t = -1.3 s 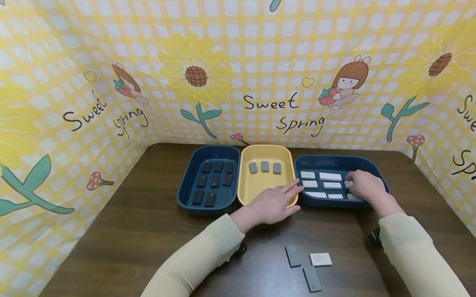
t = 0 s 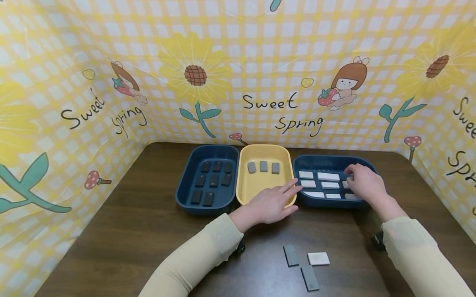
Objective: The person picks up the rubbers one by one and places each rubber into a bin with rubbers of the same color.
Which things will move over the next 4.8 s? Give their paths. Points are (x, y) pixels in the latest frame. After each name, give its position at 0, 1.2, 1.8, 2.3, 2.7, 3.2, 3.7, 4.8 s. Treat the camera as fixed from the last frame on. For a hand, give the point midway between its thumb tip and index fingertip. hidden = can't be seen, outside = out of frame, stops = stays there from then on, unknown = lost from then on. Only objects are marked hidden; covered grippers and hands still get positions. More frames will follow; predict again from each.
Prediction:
white rubber: (318, 258) (318, 258) (317, 259) (317, 258) (317, 257) (325, 245) (343, 215) (347, 173)
right hand: (337, 175) (305, 253) (302, 258) (301, 259) (303, 259) (310, 246) (326, 216) (335, 173)

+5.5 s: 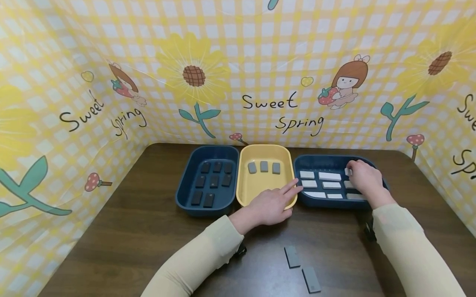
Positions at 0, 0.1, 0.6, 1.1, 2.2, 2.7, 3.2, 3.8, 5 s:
left hand: (289, 197) (289, 197) (289, 197) (289, 197) (245, 193) (238, 190) stops
right hand: (339, 171) (339, 172) (339, 174) (336, 171) (298, 213) (278, 242) (277, 252) (271, 256) (286, 256)

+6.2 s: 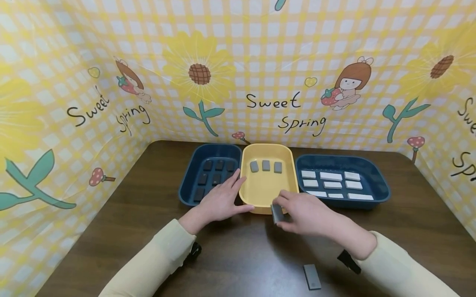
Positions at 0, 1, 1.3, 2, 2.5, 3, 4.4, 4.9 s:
gray rubber: (277, 214) (256, 190) (254, 188) (252, 184) stops
right hand: (267, 214) (248, 189) (249, 189) (245, 182) (254, 185) (263, 190) (295, 273) (295, 277)

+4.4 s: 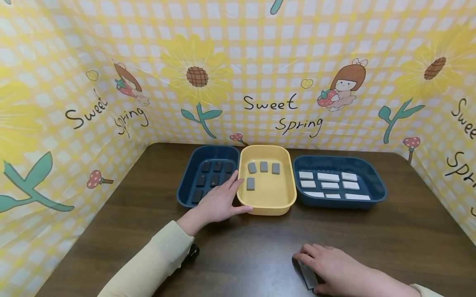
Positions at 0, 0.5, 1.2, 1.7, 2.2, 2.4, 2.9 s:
gray rubber: (309, 276) (308, 277) (303, 263) (283, 220) (270, 188) (269, 186) hidden
right hand: (293, 274) (293, 277) (290, 263) (271, 221) (258, 190) (257, 187) unknown

